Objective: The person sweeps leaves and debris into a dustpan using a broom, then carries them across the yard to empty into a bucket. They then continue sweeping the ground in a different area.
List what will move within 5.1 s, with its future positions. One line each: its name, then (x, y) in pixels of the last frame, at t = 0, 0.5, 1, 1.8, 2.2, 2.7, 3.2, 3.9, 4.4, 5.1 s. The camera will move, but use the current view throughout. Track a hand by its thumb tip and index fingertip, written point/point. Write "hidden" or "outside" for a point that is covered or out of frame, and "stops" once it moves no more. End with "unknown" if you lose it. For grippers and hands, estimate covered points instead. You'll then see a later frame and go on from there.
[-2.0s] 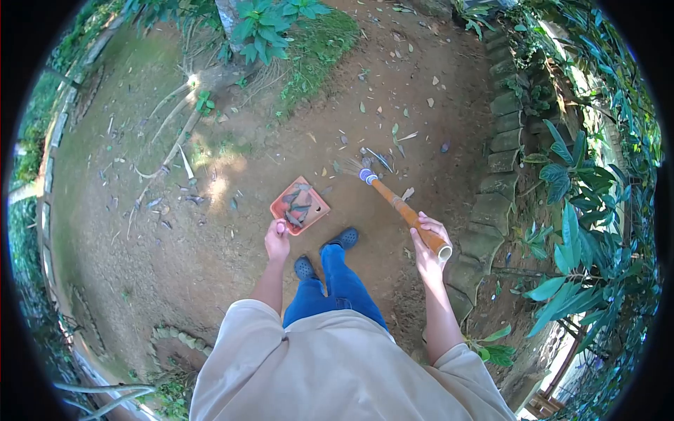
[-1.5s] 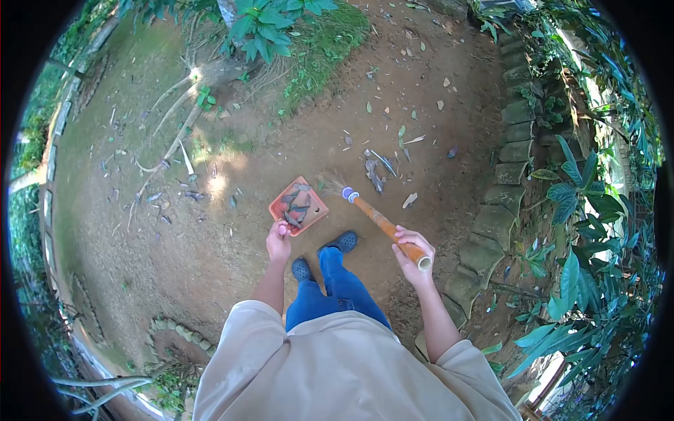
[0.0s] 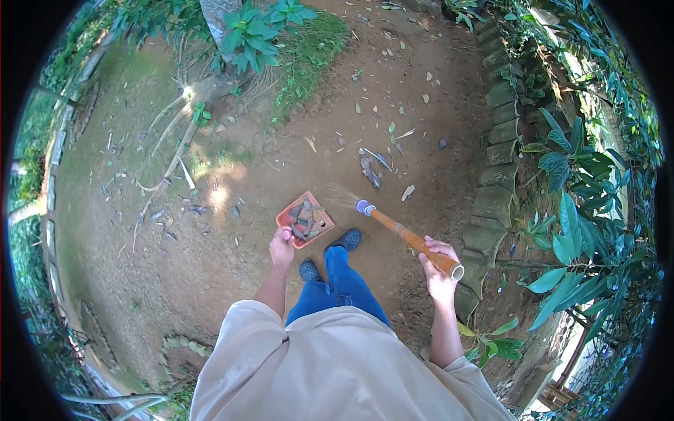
orange dustpan: (305, 219) (307, 213) (308, 213) (352, 174) (366, 163) (369, 162) (366, 157) (351, 144) (360, 141) (404, 147)
broom with orange bamboo handle: (398, 228) (395, 228) (405, 229) (452, 177) (443, 175) (462, 178) (447, 172) (435, 174) (451, 183) (471, 182)
left hand: (292, 238)/(288, 230) (295, 235)/(292, 226) (296, 234)/(294, 225) (337, 193)/(336, 185) (350, 182)/(349, 175) (352, 177)/(351, 169) (346, 169)/(347, 161) (331, 152)/(336, 145) (340, 148)/(346, 140) (382, 149)/(385, 143)
right hand: (421, 256)/(431, 251) (408, 252)/(414, 248) (429, 255)/(438, 250) (461, 203)/(469, 200) (455, 200)/(463, 196) (474, 207)/(483, 202) (450, 195)/(458, 192) (441, 203)/(453, 199) (453, 211)/(464, 210) (469, 202)/(476, 200)

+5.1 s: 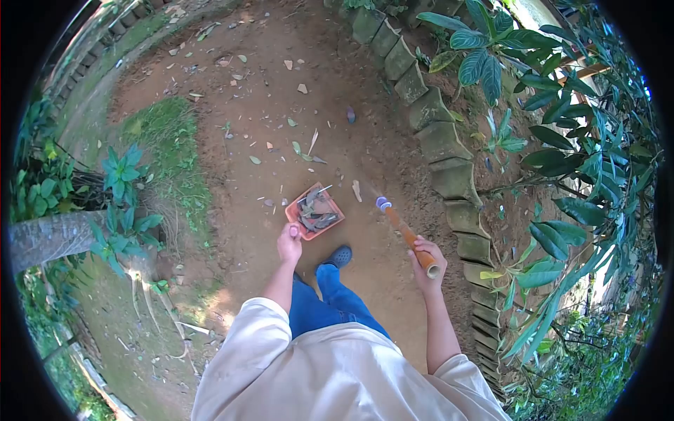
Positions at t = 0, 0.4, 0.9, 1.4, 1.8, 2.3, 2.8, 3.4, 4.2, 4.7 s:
orange dustpan: (315, 210) (319, 207) (323, 210) (321, 210) (316, 205) (312, 201) (311, 206) (291, 222) (265, 250) (246, 256)
broom with orange bamboo handle: (401, 227) (415, 232) (437, 242) (406, 227) (405, 228) (397, 188) (391, 230) (384, 232) (342, 277) (308, 249)
left hand: (299, 233)/(297, 226) (303, 230)/(300, 223) (304, 229)/(302, 222) (302, 230)/(299, 223) (296, 227)/(293, 221) (300, 225)/(295, 218) (296, 230)/(292, 223) (273, 253)/(268, 246) (254, 275)/(250, 269) (238, 288)/(232, 282)
right hand: (412, 252)/(418, 250) (436, 259)/(448, 253) (448, 271)/(459, 268) (418, 253)/(425, 249) (424, 257)/(434, 252) (408, 216)/(411, 213) (416, 255)/(422, 251) (408, 259)/(416, 256) (369, 301)/(375, 298) (330, 269)/(332, 267)

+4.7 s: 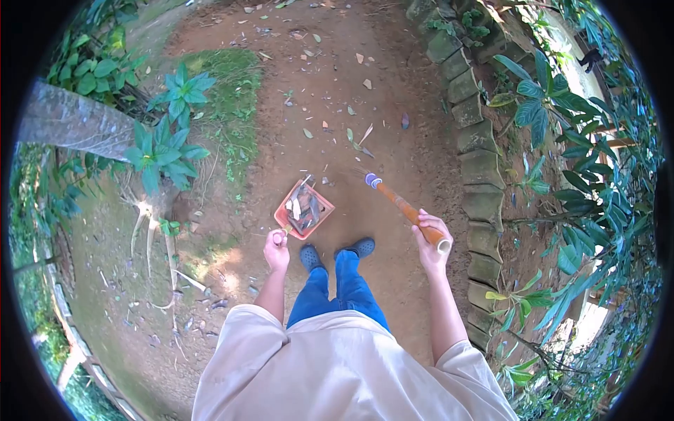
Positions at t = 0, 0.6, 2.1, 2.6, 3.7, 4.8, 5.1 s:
orange dustpan: (304, 209) (290, 213) (280, 222) (284, 222) (284, 228) (290, 219) (302, 200)
broom with orange bamboo handle: (402, 206) (367, 226) (365, 227) (370, 212) (373, 222) (389, 237) (411, 212)
left hand: (285, 240)/(281, 232) (280, 243)/(277, 237) (275, 259)/(269, 252) (282, 260)/(276, 254) (275, 266)/(271, 259) (280, 257)/(274, 250) (289, 234)/(285, 226)
right hand: (415, 229)/(421, 226) (392, 249)/(397, 245) (397, 250)/(402, 244) (383, 238)/(386, 236) (393, 245)/(399, 241) (419, 266)/(427, 263) (437, 242)/(447, 239)

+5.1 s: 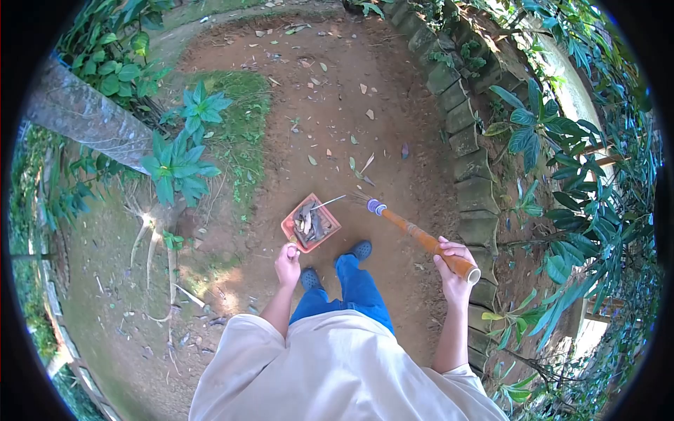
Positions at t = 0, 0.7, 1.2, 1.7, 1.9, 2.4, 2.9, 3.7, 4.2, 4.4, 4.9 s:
orange dustpan: (311, 222) (349, 172) (360, 162) (360, 162) (357, 162) (356, 165) (356, 163) (351, 165) (350, 162) stops
broom with orange bamboo handle: (414, 232) (443, 145) (431, 139) (441, 141) (443, 138) (434, 150) (442, 140) (433, 145) (433, 130) (432, 125) (419, 130)
left hand: (297, 253)/(294, 245) (337, 197)/(334, 190) (350, 187)/(347, 180) (348, 187)/(344, 180) (345, 188)/(342, 181) (342, 191)/(340, 184) (340, 188)/(337, 181) (340, 190)/(336, 183) (340, 187)/(337, 181) stops
right hand: (436, 257)/(445, 254) (456, 161)/(461, 157) (441, 159)/(443, 154) (458, 158)/(463, 152) (458, 155)/(463, 150) (447, 166)/(451, 161) (460, 156)/(466, 150) (449, 159)/(453, 154) (449, 144)/(454, 139) (444, 139)/(450, 134) (431, 145)/(434, 140)

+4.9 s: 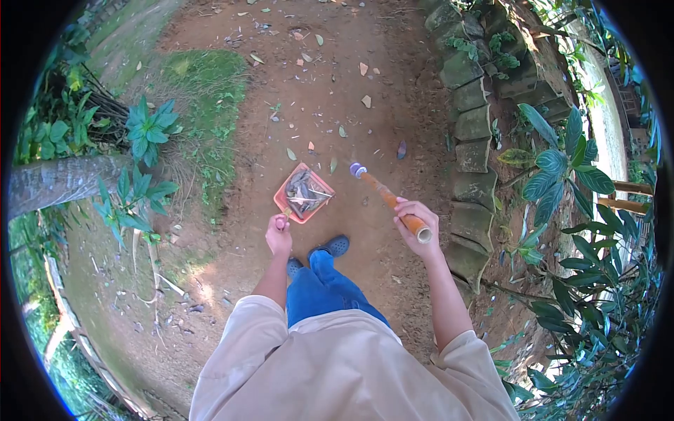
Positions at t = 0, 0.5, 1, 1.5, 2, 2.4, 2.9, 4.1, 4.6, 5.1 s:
orange dustpan: (304, 193) (302, 197) (284, 216) (272, 214) (281, 183) (279, 185) (272, 194) (273, 224) (273, 226) (275, 218)
broom with orange bamboo handle: (384, 194) (394, 212) (389, 225) (365, 191) (351, 146) (352, 138) (322, 133) (328, 174) (334, 213) (362, 189)
left hand: (288, 223)/(283, 217) (281, 230)/(275, 224) (265, 245)/(259, 239) (258, 244)/(251, 239) (275, 222)/(268, 219) (272, 226)/(265, 222) (273, 234)/(266, 229) (274, 262)/(267, 257) (273, 263)/(265, 260) (274, 259)/(267, 255)
right hand: (398, 219)/(402, 215) (420, 240)/(429, 236) (412, 250)/(419, 248) (387, 214)/(393, 211) (376, 167)/(377, 160) (388, 156)/(391, 145) (345, 151)/(345, 146) (356, 193)/(357, 189) (369, 221)/(371, 214) (398, 207)/(404, 200)

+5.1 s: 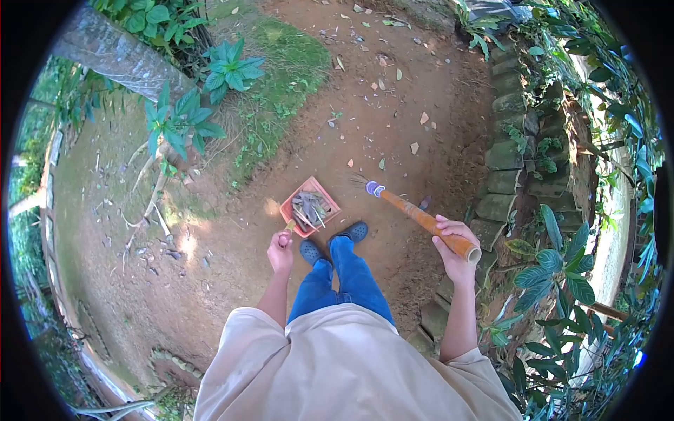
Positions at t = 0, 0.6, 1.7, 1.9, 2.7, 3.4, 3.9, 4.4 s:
orange dustpan: (310, 207) (356, 171) (374, 153) (372, 153) (369, 150) (364, 140) (365, 139) (376, 137)
broom with orange bamboo handle: (415, 214) (466, 180) (473, 158) (469, 148) (467, 158) (448, 125) (462, 136) (484, 145)
left hand: (290, 242)/(286, 235) (332, 197)/(330, 189) (352, 174)/(350, 165) (351, 171)/(349, 163) (347, 171)/(345, 163) (344, 160)/(341, 152) (345, 159)/(342, 152) (354, 158)/(351, 150)
right hand: (434, 239)/(443, 234) (474, 202)/(482, 199) (485, 182)/(492, 178) (478, 172)/(483, 168) (482, 183)/(491, 177) (454, 148)/(457, 144) (480, 160)/(487, 152) (495, 169)/(502, 164)

